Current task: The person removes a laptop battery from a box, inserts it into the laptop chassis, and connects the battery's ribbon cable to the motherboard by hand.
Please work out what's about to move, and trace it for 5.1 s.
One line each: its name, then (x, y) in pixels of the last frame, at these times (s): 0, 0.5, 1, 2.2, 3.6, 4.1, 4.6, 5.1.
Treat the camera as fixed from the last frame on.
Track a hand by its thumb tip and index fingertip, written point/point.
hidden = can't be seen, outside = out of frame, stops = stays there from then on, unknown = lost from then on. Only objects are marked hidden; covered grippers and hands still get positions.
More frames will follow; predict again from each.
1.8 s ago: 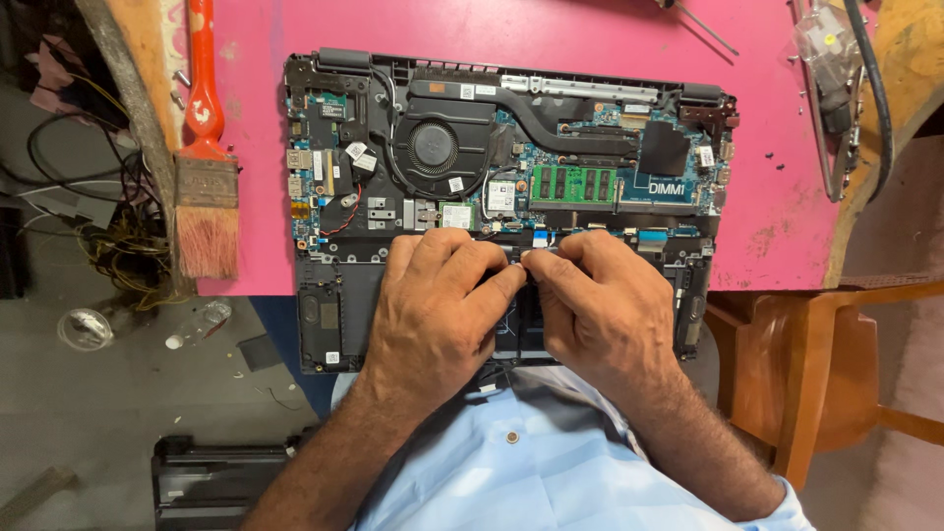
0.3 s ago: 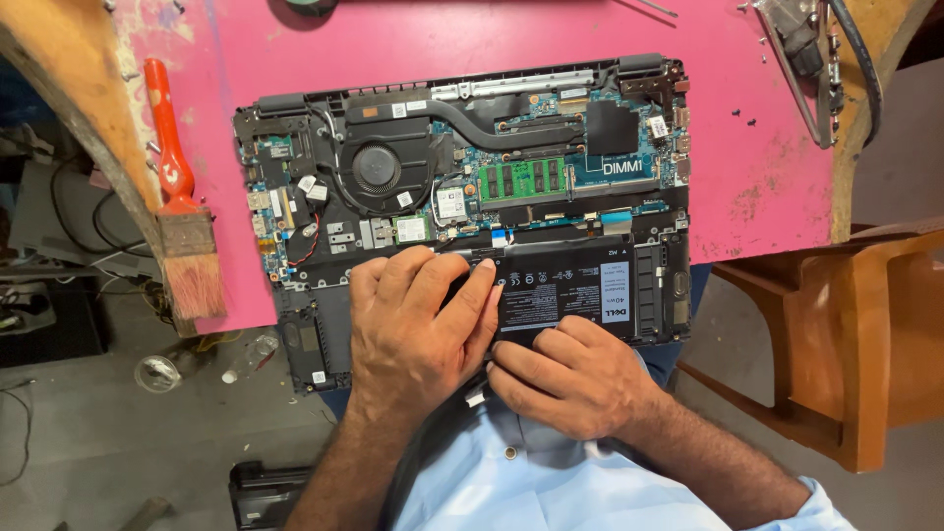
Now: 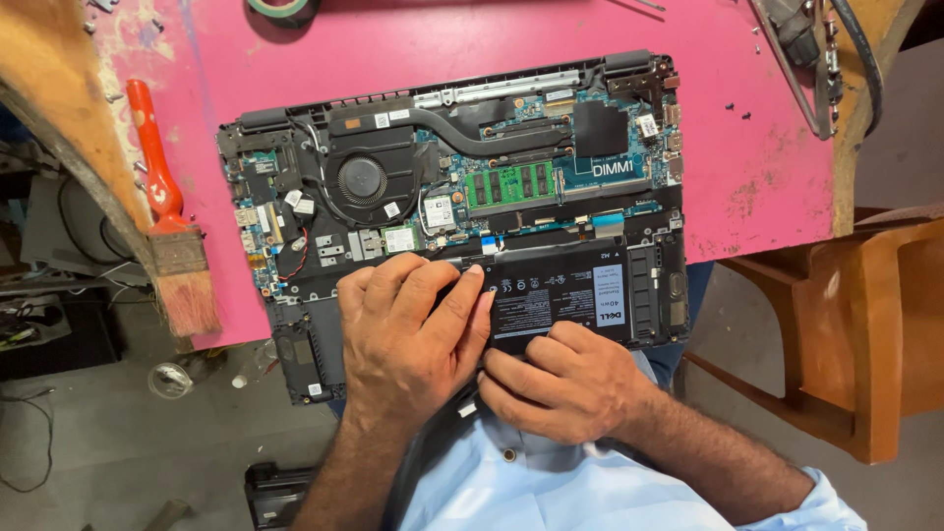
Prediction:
black battery cable with white tag: (479, 376) (484, 379) (481, 373) (482, 379) (481, 378) (482, 380) (485, 363) (470, 349)
left hand: (488, 297)/(478, 271) (494, 302)/(480, 273) (481, 297)/(475, 273) (480, 292)/(477, 267) (474, 295)/(475, 266) (476, 294)/(476, 265) (473, 300)/(469, 267) (450, 292)/(430, 244)
right hand: (507, 392)/(483, 377) (504, 398)/(488, 382) (516, 397)/(489, 369) (505, 395)/(488, 376) (505, 396)/(486, 379) (504, 396)/(489, 380) (526, 328)/(504, 309) (490, 284)/(474, 265)

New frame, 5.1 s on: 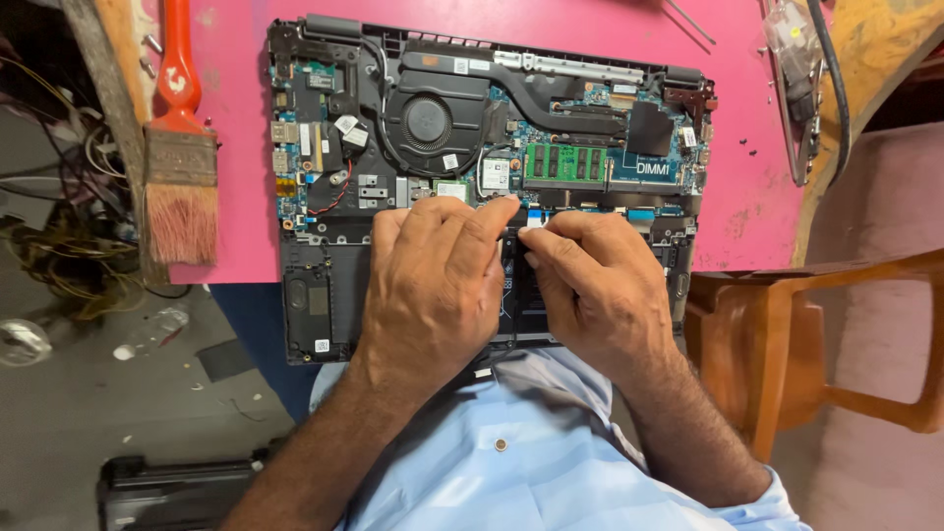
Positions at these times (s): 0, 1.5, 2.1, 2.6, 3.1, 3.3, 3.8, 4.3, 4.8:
black battery cable with white tag: (515, 317) (502, 312) (509, 316) (513, 318) (519, 312) (517, 311) (524, 282) (507, 290) (522, 284)
left hand: (500, 257)/(509, 200) (486, 254)/(490, 196) (490, 253)/(494, 203) (499, 242)/(502, 205) (501, 238)/(504, 204) (501, 241)/(507, 205) (502, 239)/(506, 205) (495, 247)/(505, 205) (495, 251)/(504, 212)
right hand: (534, 257)/(529, 233) (530, 239)/(539, 227) (543, 230)/(539, 207) (530, 318)/(541, 282) (519, 353)/(507, 337) (540, 345)/(517, 330) (559, 276)/(557, 275) (532, 311)/(515, 287) (548, 295)/(534, 278)

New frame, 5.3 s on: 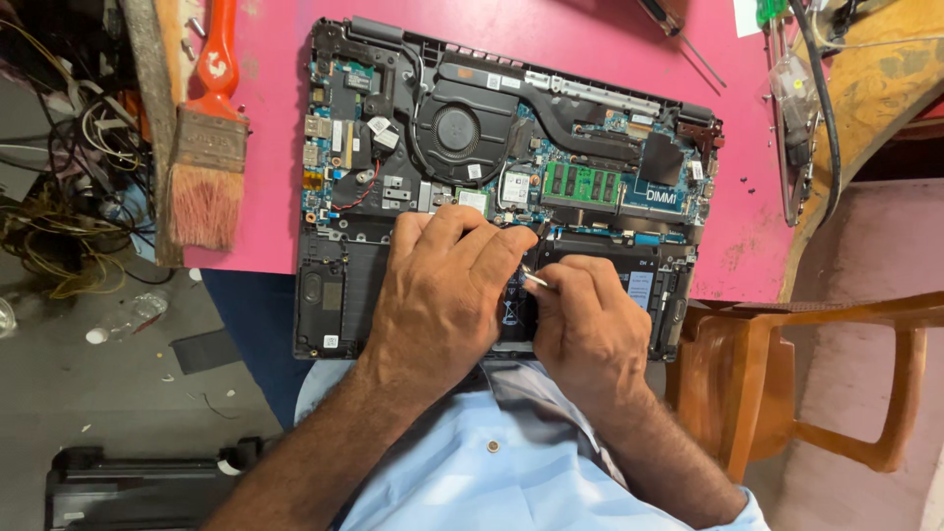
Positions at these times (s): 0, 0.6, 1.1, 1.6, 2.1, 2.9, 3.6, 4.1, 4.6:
black battery cable with white tag: (531, 274) (578, 290) (629, 363) (579, 363) (564, 356) (553, 365) (544, 319) (541, 313) (543, 309)
left hand: (505, 268)/(524, 234) (508, 266)/(528, 233) (568, 316)/(552, 286) (565, 334)/(555, 331) (544, 349)/(566, 326) (544, 378)/(550, 330) (546, 339)/(534, 307) (543, 330)/(534, 305) (552, 349)/(538, 305)
right hand: (540, 279)/(546, 275) (579, 289)/(589, 289) (607, 357)/(621, 350) (554, 368)/(567, 357) (590, 360)/(625, 346) (564, 342)/(572, 329) (563, 277)/(556, 259) (545, 277)/(551, 254) (548, 267)/(547, 255)

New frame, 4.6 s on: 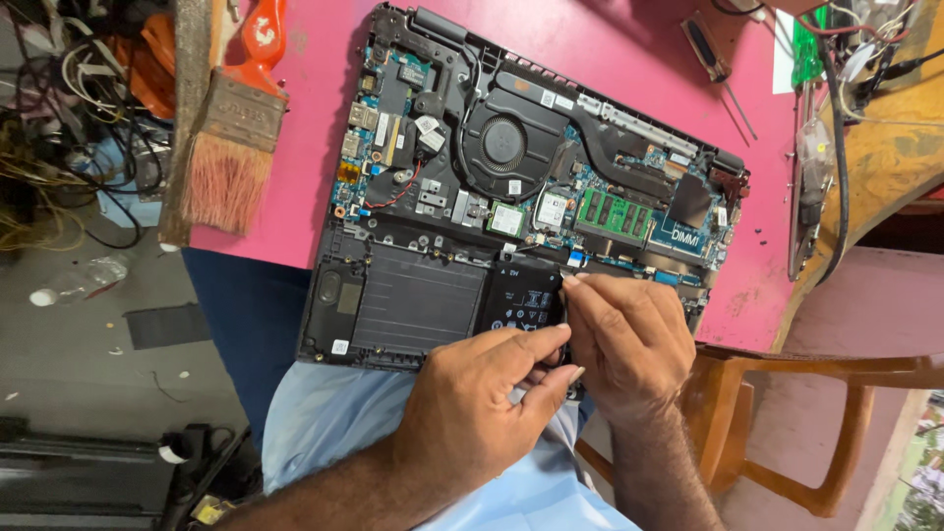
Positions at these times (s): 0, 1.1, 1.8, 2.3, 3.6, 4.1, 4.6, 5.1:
black battery cable with white tag: (565, 336) (561, 332) (564, 324) (562, 321) (561, 317) (565, 320) (562, 321) (559, 312)
left hand: (571, 380)/(562, 332) (559, 376)/(554, 337) (555, 358)/(555, 322) stops
right hand: (571, 293)/(575, 281) (568, 297)/(574, 270) (564, 290)/(577, 266) (559, 293)/(577, 269) (563, 287)/(577, 260) (575, 303)/(577, 264) (568, 299)/(570, 265) (575, 286)/(570, 258)

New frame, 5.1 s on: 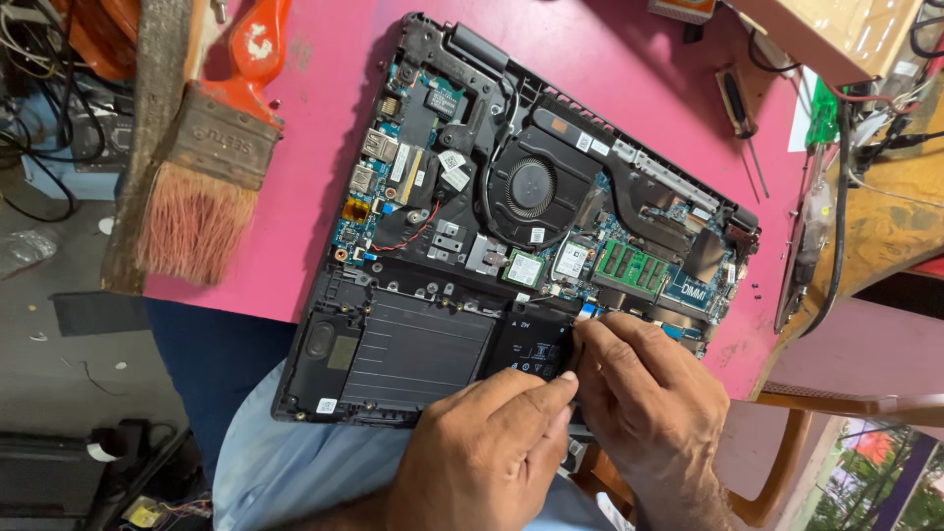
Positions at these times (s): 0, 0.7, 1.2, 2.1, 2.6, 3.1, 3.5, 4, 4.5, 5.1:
black battery cable with white tag: (572, 375) (572, 382) (569, 384) (598, 406) (768, 432) (778, 455) (765, 440) (744, 425) (733, 417) (722, 411)
left hand: (562, 419)/(567, 385) (560, 413)/(569, 382) (563, 410)/(567, 388) (580, 455)/(583, 431) (563, 445)/(566, 420) (556, 440)/(560, 414) stops
right hand: (587, 343)/(587, 316) (590, 348)/(597, 333) (583, 352)/(604, 324) (612, 339)/(628, 333) (727, 401)/(711, 380) (736, 432)/(728, 414) (718, 412)/(710, 399) (708, 391)/(691, 384) (691, 383)/(681, 366) (678, 383)/(665, 357)

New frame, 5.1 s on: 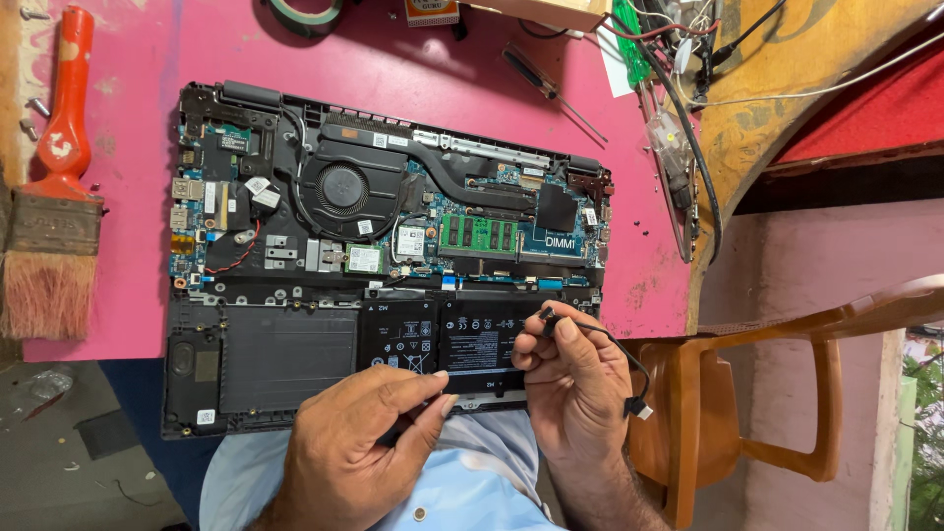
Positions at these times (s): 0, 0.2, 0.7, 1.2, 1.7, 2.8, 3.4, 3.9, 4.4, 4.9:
black battery cable with white tag: (617, 345) (617, 346) (533, 402) (453, 366) (439, 366) stops
left hand: (443, 407)/(439, 377) (443, 403)/(440, 377) (436, 404)/(432, 378) (429, 403)/(423, 385) (426, 414)/(420, 387) (398, 341)/(395, 291) (401, 328)/(400, 290) stops
right hand: (571, 330)/(555, 311) (568, 331)/(553, 312) (479, 341)/(480, 323) (449, 310)/(440, 291) (445, 311)/(432, 287) (452, 312)/(436, 287) (450, 314)/(438, 288) (459, 312)/(442, 289) (452, 308)/(440, 291) (447, 320)/(439, 293)

